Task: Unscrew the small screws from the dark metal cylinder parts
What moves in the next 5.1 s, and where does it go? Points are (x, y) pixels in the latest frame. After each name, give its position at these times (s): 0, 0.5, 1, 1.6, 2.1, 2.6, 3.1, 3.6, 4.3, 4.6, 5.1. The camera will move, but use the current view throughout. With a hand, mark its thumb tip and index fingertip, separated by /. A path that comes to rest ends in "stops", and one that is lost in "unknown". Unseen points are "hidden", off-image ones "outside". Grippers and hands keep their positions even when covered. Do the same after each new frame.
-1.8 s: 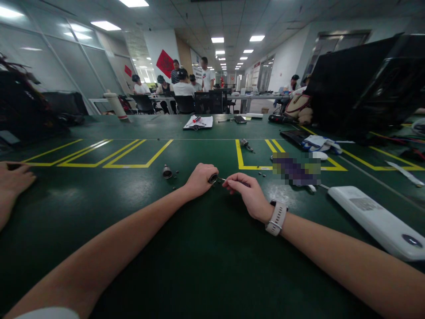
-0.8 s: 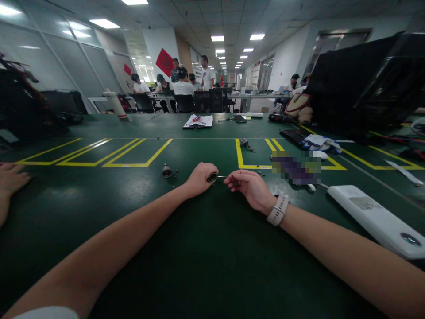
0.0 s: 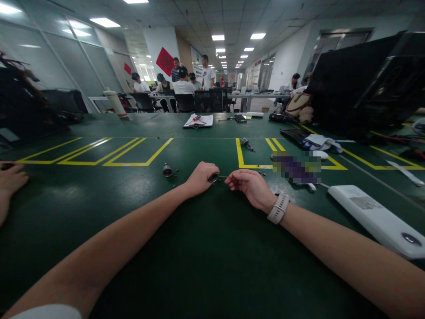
dark metal cylinder housing: (213, 177) (206, 167) (193, 152) (205, 155) (194, 164) (219, 192) (225, 205) (230, 215) (230, 217) stops
purple-handled screwdriver: (228, 177) (231, 173) (215, 186) (248, 210) (277, 204) (270, 213) (283, 218) (269, 243) (263, 254) stops
tiny metal ring: hidden hidden hidden hidden (239, 225) (239, 225) (236, 211) hidden hidden hidden hidden
left hand: (214, 178)/(215, 180) (212, 169)/(209, 169) (202, 150)/(197, 152) (216, 155)/(209, 156) (206, 168)/(203, 161) (220, 196)/(223, 182) (228, 207)/(231, 194) (237, 216)/(238, 204) stops
right hand: (233, 175)/(231, 178) (234, 174)/(232, 176) (211, 193)/(204, 190) (243, 219)/(229, 212) (266, 200)/(263, 212) (257, 209)/(259, 226) (271, 218)/(264, 225) (256, 243)/(246, 238) (250, 252)/(242, 250) (250, 255)/(242, 252) (250, 253)/(240, 249)

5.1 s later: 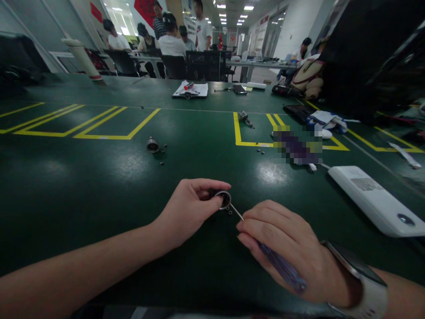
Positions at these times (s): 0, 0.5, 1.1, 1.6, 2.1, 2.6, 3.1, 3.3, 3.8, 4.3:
dark metal cylinder housing: (222, 200) (218, 191) (217, 189) (222, 193) (222, 195) (220, 195) (222, 196) (221, 195) (218, 187) (218, 187)
purple-handled screwdriver: (261, 245) (267, 197) (267, 199) (274, 215) (261, 241) (261, 238) (258, 240) (269, 234) (268, 197) (263, 193)
tiny metal ring: (230, 213) (230, 213) (231, 212) (222, 196) hidden hidden hidden hidden hidden hidden
left hand: (231, 200)/(233, 187) (222, 190)/(226, 179) (219, 189)/(224, 178) (223, 197)/(229, 182) (229, 195)/(232, 183) (229, 192)/(232, 181) (231, 194)/(234, 183) (229, 192)/(232, 182) (221, 191)/(224, 176) (221, 187)/(222, 174)
right hand: (245, 241)/(233, 237) (257, 189)/(256, 206) (249, 195)/(250, 209) (259, 218)/(249, 221) (244, 238)/(235, 237) (245, 238)/(235, 239) (243, 237)/(233, 238) (252, 234)/(242, 236) (254, 192)/(251, 204) (256, 184)/(252, 197)

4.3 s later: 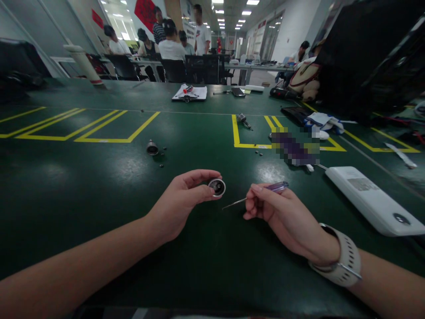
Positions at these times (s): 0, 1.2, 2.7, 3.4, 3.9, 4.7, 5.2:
purple-handled screwdriver: (260, 193) (258, 236) (252, 228) (255, 206) (245, 185) (260, 204) (251, 221)
tiny metal ring: (222, 209) (222, 203) (220, 206) (221, 203) (218, 204) (217, 186) hidden
left hand: (219, 188)/(220, 176) (220, 185)/(222, 176) (220, 185)/(221, 176) (220, 186)/(222, 176) (214, 181)/(216, 171) (218, 188)/(221, 178) (215, 187)/(221, 178)
right hand: (253, 185)/(250, 197) (244, 236)/(237, 237) (240, 229)/(232, 231) (241, 203)/(239, 213) (238, 176)/(236, 186) (242, 204)/(234, 206) (234, 220)/(225, 217)

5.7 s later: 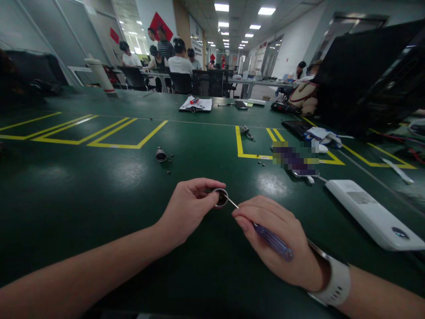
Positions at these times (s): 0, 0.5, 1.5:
dark metal cylinder housing: (220, 198) (216, 185) (213, 164)
purple-handled screwdriver: (256, 227) (267, 199) (241, 175)
left hand: (224, 194)/(228, 187) (223, 196)/(226, 173) (223, 167)/(215, 167)
right hand: (241, 226)/(232, 221) (250, 199)/(243, 201) (230, 171)/(226, 174)

